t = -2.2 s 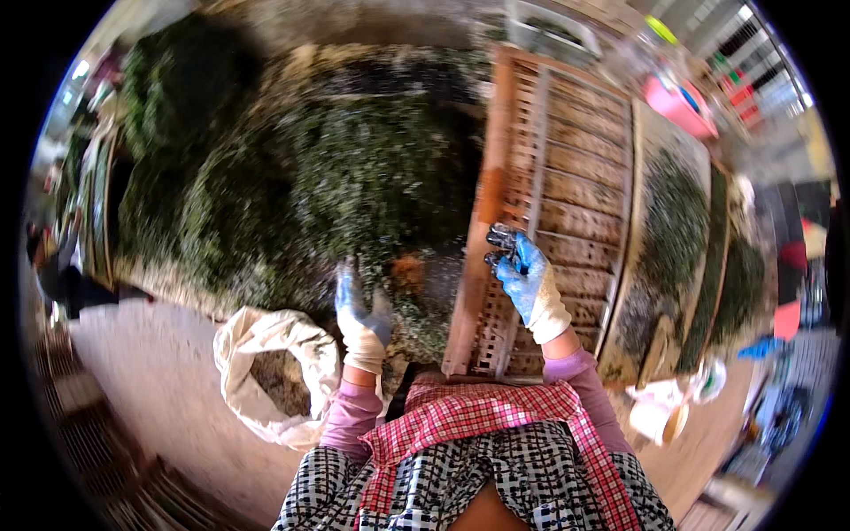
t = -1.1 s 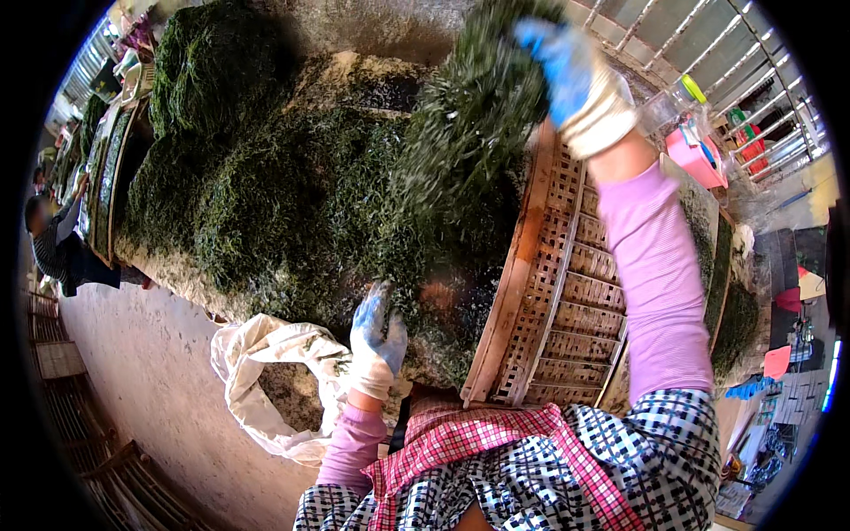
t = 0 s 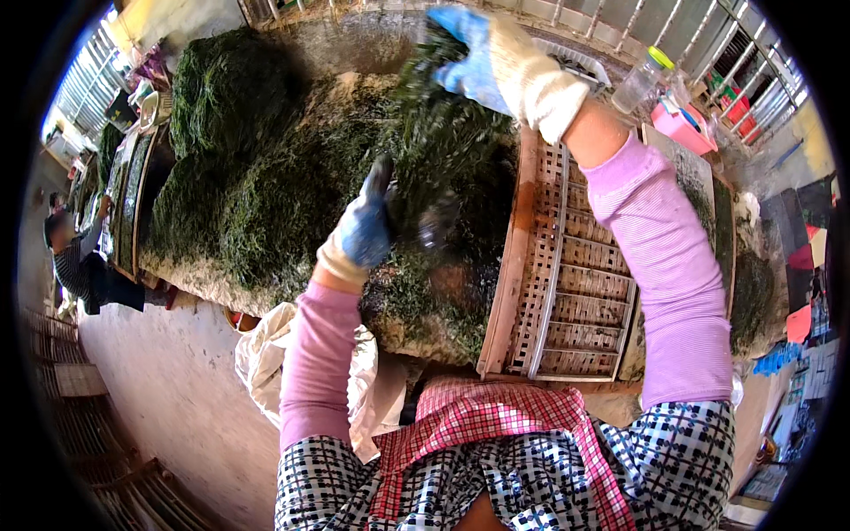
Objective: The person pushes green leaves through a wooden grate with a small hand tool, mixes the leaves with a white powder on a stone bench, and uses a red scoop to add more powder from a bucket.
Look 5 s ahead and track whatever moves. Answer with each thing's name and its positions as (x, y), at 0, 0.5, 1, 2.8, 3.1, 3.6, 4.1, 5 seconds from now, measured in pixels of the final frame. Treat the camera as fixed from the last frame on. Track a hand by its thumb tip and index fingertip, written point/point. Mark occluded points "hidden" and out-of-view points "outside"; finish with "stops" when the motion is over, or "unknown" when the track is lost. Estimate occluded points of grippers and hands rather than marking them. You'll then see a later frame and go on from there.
bunch of long green leaves: (445, 119) (407, 173) (390, 175) (396, 154) (448, 188) (562, 174) (580, 106) (580, 135)
left hand: (377, 173)/(431, 170) (383, 111)/(406, 110) (373, 51)/(396, 56) (371, 142)/(391, 113) (441, 137)/(434, 136) (561, 153)/(556, 155) (579, 90)/(576, 92) (585, 133)/(580, 116)
right hand: (431, 68)/(428, 34) (465, 199)/(472, 177) (412, 185)/(396, 157) (529, 114)/(517, 88) (480, 194)/(444, 182) (643, 189)/(626, 177) (642, 118)/(635, 113) (652, 137)/(654, 128)

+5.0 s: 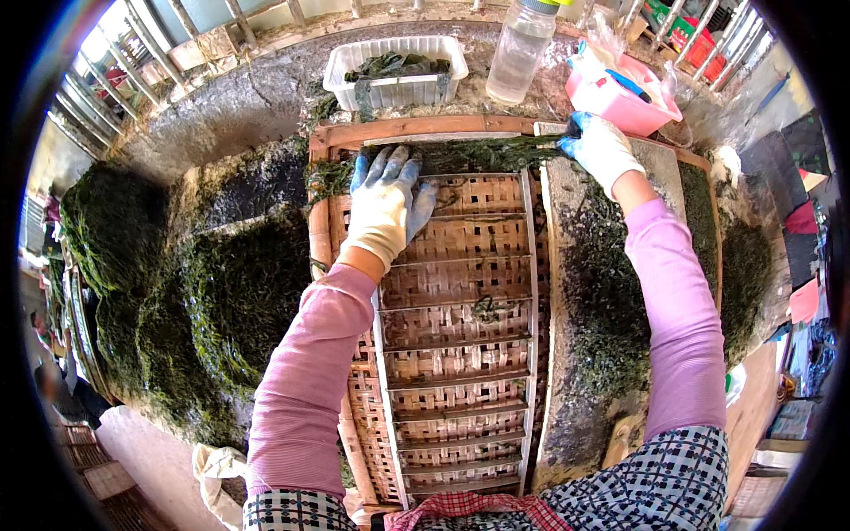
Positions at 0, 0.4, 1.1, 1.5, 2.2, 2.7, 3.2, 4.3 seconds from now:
bunch of long green leaves: (458, 155) (445, 156) (397, 160) (445, 153) stops
small clump of green leaf scraps: hidden hidden hidden hidden (689, 210) (585, 46) (426, 147) (449, 150)
left hand: (423, 187)/(412, 159) (406, 179)/(399, 153) (384, 174)/(373, 141) (409, 181)/(407, 158) (401, 180)/(399, 157) (383, 176)/(377, 144) (405, 187)/(405, 170) (406, 186)/(398, 169)
right hand: (563, 140)/(566, 120) (491, 186)/(476, 156) (416, 156)/(415, 145) (637, 211)/(631, 191) (705, 209)/(702, 193) (614, 23)/(592, 4) (457, 156)/(446, 127) (511, 179)/(499, 156)

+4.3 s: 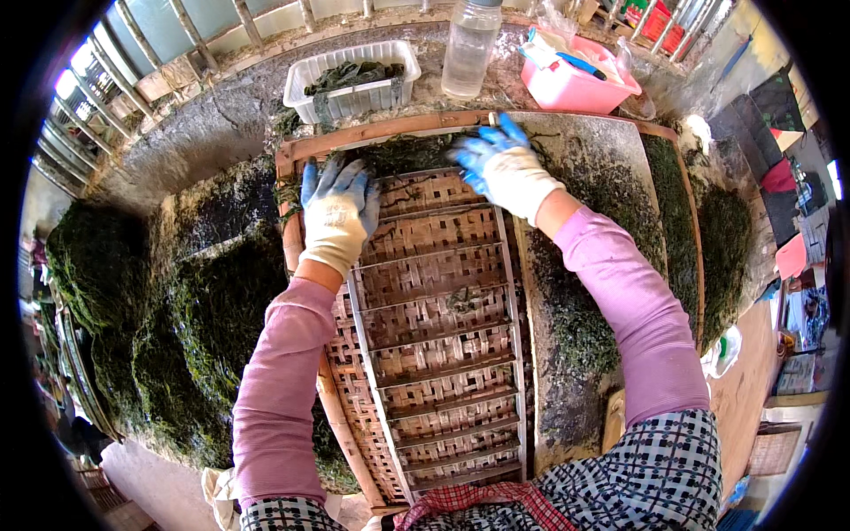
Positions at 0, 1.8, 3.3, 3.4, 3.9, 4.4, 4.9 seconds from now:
bunch of long green leaves: (409, 155) (377, 161) (424, 151) (415, 155) (366, 167) (427, 153) (427, 153)
small clump of green leaf scraps: (409, 151) (379, 158) (422, 149) (414, 153) (420, 152) (427, 152) (427, 152)
left hand: (371, 190)/(362, 175) (431, 183)/(415, 167) (409, 174)/(392, 166) (391, 170)/(379, 154) (343, 178)/(323, 148) (378, 187)/(371, 169) (377, 178)/(364, 168)
right hand: (472, 172)/(459, 151) (417, 126)/(412, 115) (466, 150)/(445, 133) (456, 172)/(436, 155) (392, 181)/(369, 153) (490, 138)/(484, 113) (642, 380)/(673, 360)

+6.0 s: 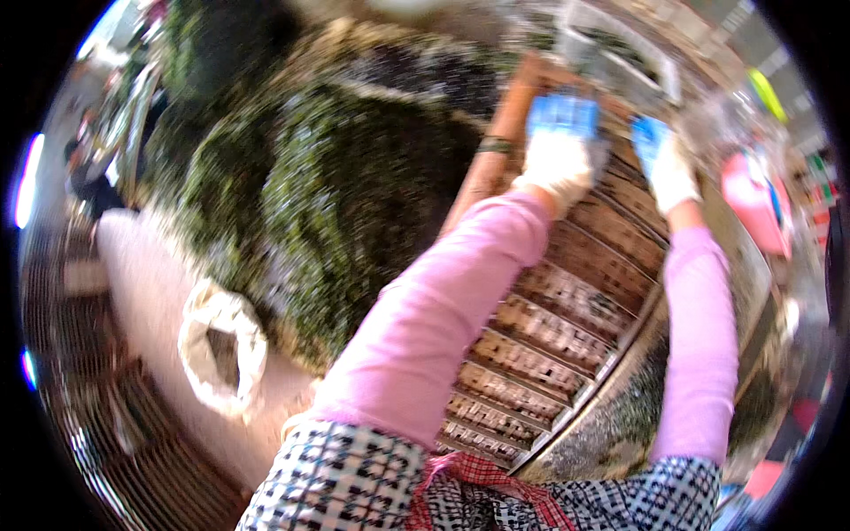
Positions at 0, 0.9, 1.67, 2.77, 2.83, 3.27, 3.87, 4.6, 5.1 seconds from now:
wooden press block with handle: (616, 143) (638, 157) stops
bunch of long green leaves: hidden hidden (334, 177) (89, 192) (87, 184) hidden (116, 320) (180, 268) (168, 281)
left hand: (596, 143)/(586, 104) (345, 382)/(303, 368) (289, 269)/(268, 244) (158, 282)/(155, 249) (136, 291)/(130, 254) (257, 227)/(252, 191) (79, 221)/(86, 218) (151, 283)/(184, 277) (125, 225)/(124, 242)
right hand: (644, 117)/(638, 125) (631, 126)/(641, 106) (351, 196)/(353, 135) unknown

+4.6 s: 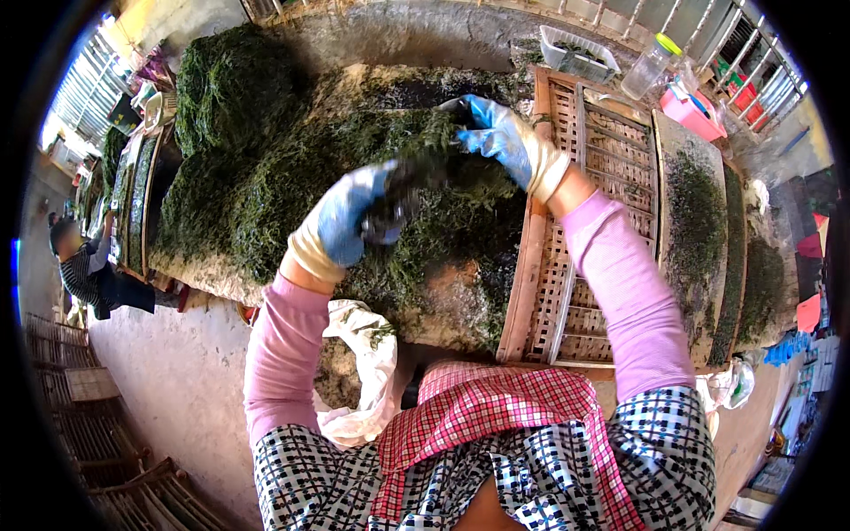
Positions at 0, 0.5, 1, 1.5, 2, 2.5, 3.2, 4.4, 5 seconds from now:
bunch of long green leaves: (428, 159) (401, 178) (378, 140) (336, 147) (356, 145) (262, 175) (361, 166) (642, 180) (593, 115)
left hand: (387, 176)/(415, 177) (369, 117)/(373, 127) (316, 33)/(328, 49) (286, 48)/(282, 65) (314, 113)/(350, 106) (155, 78)/(201, 43) (335, 123)/(364, 120) (653, 150)/(644, 160) (572, 98)/(572, 107)
right hand: (462, 126)/(448, 104) (422, 214)/(406, 189) (466, 263)/(469, 259) (412, 256)/(400, 250) (367, 106)/(343, 81) (379, 264)/(359, 260) (372, 114)/(367, 120) (674, 212)/(652, 209) (631, 127)/(629, 123)

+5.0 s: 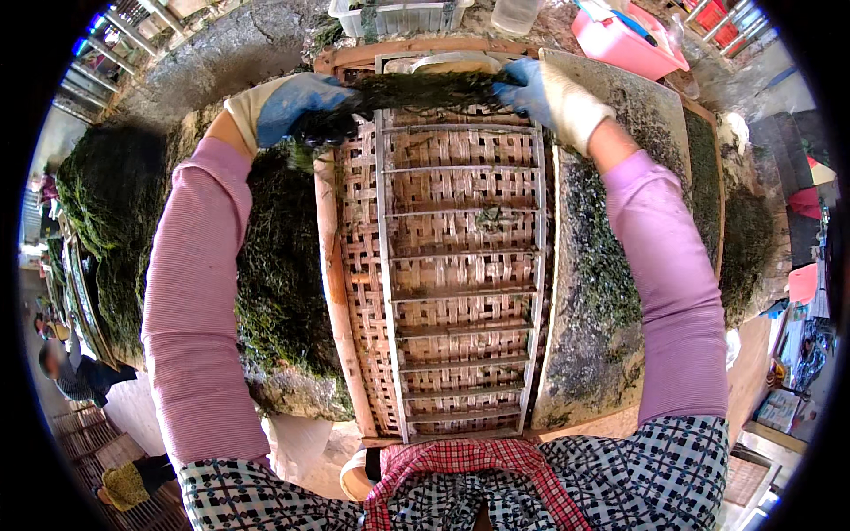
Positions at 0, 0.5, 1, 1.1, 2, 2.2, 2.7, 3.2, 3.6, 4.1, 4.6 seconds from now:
bunch of long green leaves: (422, 93) (461, 108) (449, 109) (447, 109) (464, 108) (464, 108) (464, 108) (450, 111) (463, 108) (439, 109) (437, 108)
small clump of green leaf scraps: hidden hidden hidden hidden (691, 156) (708, 107) (441, 71) (457, 101) (463, 103) (442, 106) (440, 104)
left hand: (341, 103)/(359, 110) (434, 143)/(423, 109) (422, 146)/(414, 113) (421, 146)/(413, 112) (424, 142)/(417, 110) (417, 144)/(409, 111) (400, 134)/(398, 114) (410, 136)/(406, 121) (430, 129)/(429, 114) (387, 139)/(389, 116) (423, 133)/(415, 110)
right hand: (496, 95)/(497, 84) (521, 106)/(535, 96) (495, 147)/(484, 118) (497, 149)/(486, 112) (706, 149)/(705, 123) (727, 93)/(719, 74) (442, 58)/(437, 43) (506, 111)/(503, 81) (510, 123)/(497, 103) (496, 104)/(492, 94) (461, 132)/(459, 106)

